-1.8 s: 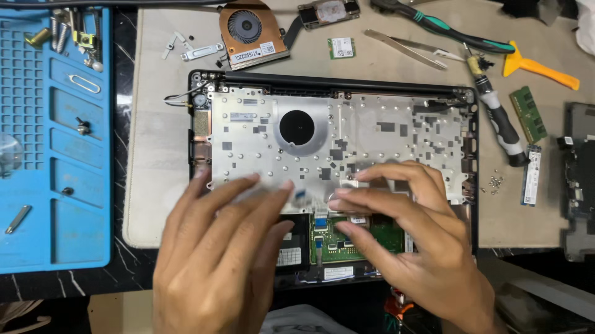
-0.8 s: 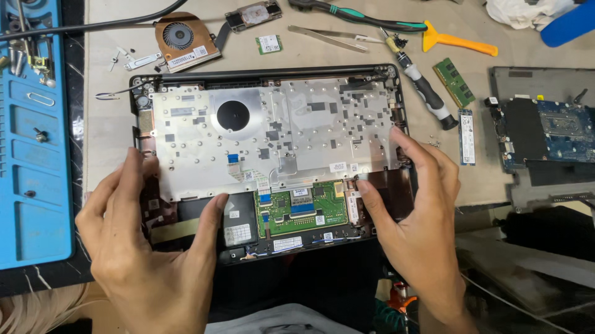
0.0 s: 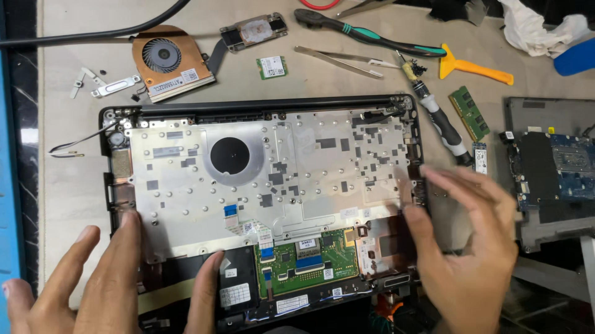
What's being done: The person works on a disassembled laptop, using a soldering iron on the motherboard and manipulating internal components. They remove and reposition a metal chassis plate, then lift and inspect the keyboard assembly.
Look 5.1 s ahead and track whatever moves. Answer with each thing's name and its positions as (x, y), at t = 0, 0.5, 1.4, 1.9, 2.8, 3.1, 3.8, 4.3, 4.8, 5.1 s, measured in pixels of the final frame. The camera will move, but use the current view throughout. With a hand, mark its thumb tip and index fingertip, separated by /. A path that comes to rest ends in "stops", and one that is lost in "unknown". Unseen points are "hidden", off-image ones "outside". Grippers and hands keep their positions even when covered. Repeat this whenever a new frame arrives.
black and grey screwdriver: (437, 117) (446, 114) (438, 186) (430, 193) (401, 187) (419, 195) (436, 192) (412, 180) (387, 157) (394, 151)
left hand: (207, 262)/(139, 216) (225, 258)/(185, 203) unknown
right hand: (407, 208)/(432, 175) (454, 131)/(461, 114) (474, 177)/(457, 170) (468, 180)/(450, 176) (446, 200)/(427, 170) (465, 213)/(449, 179) (471, 205)/(464, 177) (447, 187)/(439, 165) (422, 151)/(414, 146) (428, 151)/(425, 134)

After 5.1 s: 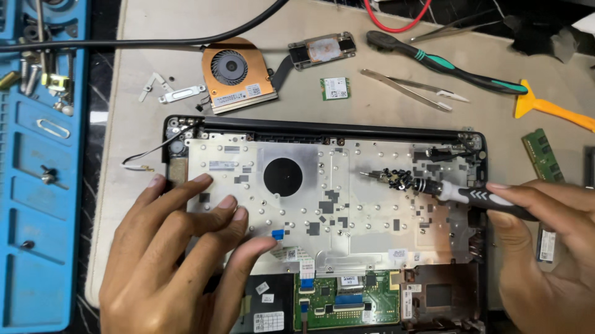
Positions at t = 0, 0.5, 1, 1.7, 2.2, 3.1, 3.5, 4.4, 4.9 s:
black and grey screwdriver: (454, 193) (463, 181) (499, 181) (497, 174) (456, 161) (429, 117) (437, 114) (563, 124) (566, 181)
left hand: (275, 234)/(249, 232) (271, 237)/(242, 230) (265, 234)/(245, 224) (236, 227)/(230, 214) (217, 242)/(209, 225) (194, 254)/(209, 246) (193, 261)/(205, 247) (231, 228)/(226, 213) (251, 218)/(241, 219)
right hand: (496, 200)/(493, 180) (503, 191)/(499, 176) (534, 194)/(541, 179) (541, 191)/(544, 173) (516, 196)/(501, 175) (456, 137)/(483, 135) (476, 131)/(491, 135) outside/(564, 176) (578, 199)/outside

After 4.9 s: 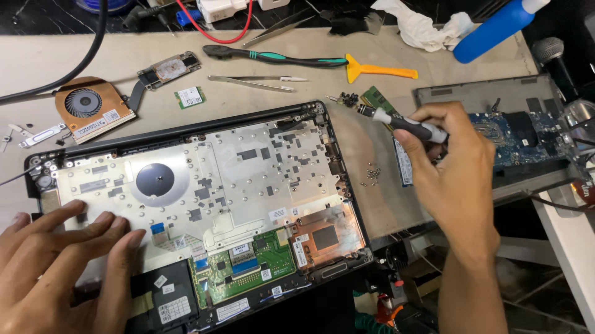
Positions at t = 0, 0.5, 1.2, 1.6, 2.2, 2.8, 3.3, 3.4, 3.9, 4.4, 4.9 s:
silver metal keyboard plate: (205, 197) (205, 197) (199, 195) (199, 196) (170, 209) (171, 209) (167, 205) (168, 204) (163, 201) (174, 197) (174, 198)
black and grey screwdriver: (390, 120) (361, 117) (351, 129) stops
left hand: (136, 227)/(125, 231) (143, 282)/(85, 278) (120, 284)/(52, 264) (114, 284)/(50, 264) (101, 294)/(44, 265) (122, 267)/(26, 222) (138, 270)/(14, 206) (133, 271)/(28, 208) (111, 272)/(53, 241) (152, 276)/(108, 289) (159, 278)/(110, 307)
right hand: (399, 130)/(413, 122) (365, 130)/(380, 118) (317, 217)/(327, 171) (312, 217)/(327, 167) (153, 260)/(139, 198) (134, 199)/(121, 165) (155, 192)/(142, 155) (155, 194)/(139, 154) (160, 195)/(139, 153) (162, 200)/(140, 153) (162, 200)/(140, 152)

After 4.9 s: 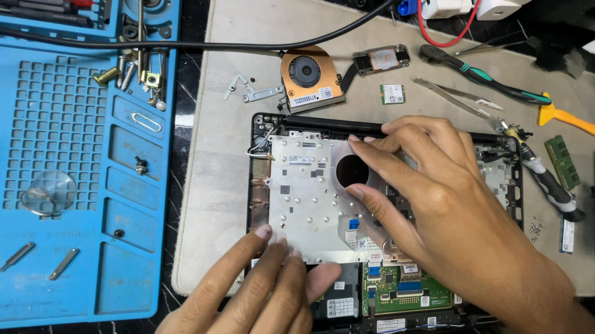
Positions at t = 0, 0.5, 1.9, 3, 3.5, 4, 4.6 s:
left hand: (342, 274)/(300, 289) (342, 268)/(310, 269) (336, 287)/(336, 270) (333, 293)/(335, 273) (338, 284)/(333, 268) (332, 281)/(331, 267) (334, 286)/(328, 268)
right hand: (356, 194)/(351, 139) (381, 180)/(352, 140) (371, 264)/(397, 189) (371, 264)/(388, 206) (373, 258)/(408, 204) (368, 268)/(412, 204) (370, 262)/(406, 213)

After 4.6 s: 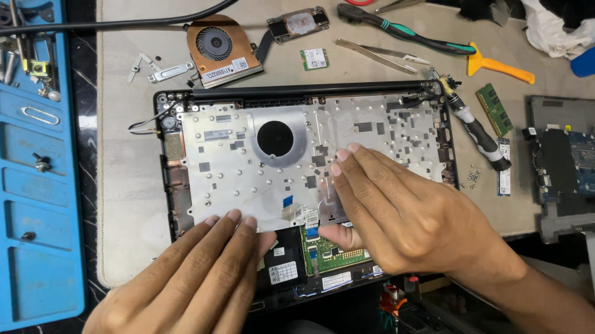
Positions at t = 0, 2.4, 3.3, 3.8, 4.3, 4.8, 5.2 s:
silver metal keyboard plate: (311, 165) (298, 195) (404, 89) (332, 148) (331, 128) (332, 122) (330, 112)
black laptop chassis: (311, 193) (311, 193) (355, 165) (373, 154) (352, 144) (351, 145) (362, 126)
left hand: (274, 254)/(262, 237) (215, 249)/(210, 241) unknown

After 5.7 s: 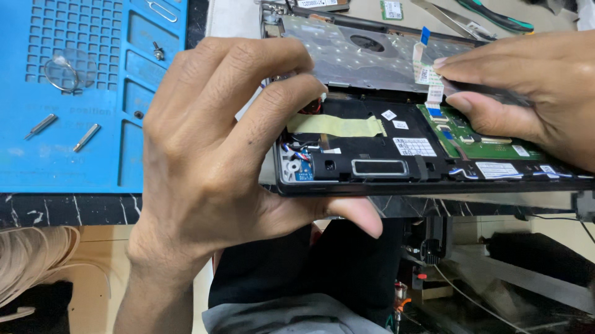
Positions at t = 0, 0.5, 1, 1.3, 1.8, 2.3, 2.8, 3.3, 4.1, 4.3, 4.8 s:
silver metal keyboard plate: (395, 63) (398, 68) (402, 76) (394, 82) (387, 89) (383, 82) (375, 82) (389, 91) (389, 91) (389, 91) (423, 104)
black laptop chassis: (409, 95) (406, 102) (407, 107) (397, 115) (385, 124) (383, 123) (389, 130) (381, 128) (357, 109) (359, 107) (360, 103)
left hand: (389, 230)/(315, 90) (378, 239)/(316, 76) (369, 246)/(338, 80) (363, 248)/(333, 84) (322, 223)/(275, 85) (315, 219)/(250, 67) (330, 236)/(246, 55) (325, 215)/(235, 86) (392, 219)/(398, 210) (396, 230)/(397, 213) (487, 236)/(487, 223)
right hand: (455, 106)/(444, 63) (445, 117)/(438, 76) (437, 107)/(431, 88) (431, 116)/(428, 94) (400, 120)/(395, 107) (299, 116)/(281, 79) (277, 128)/(267, 85) (436, 145)/(443, 81) (439, 210)/(502, 162) (444, 210)/(498, 175) outside

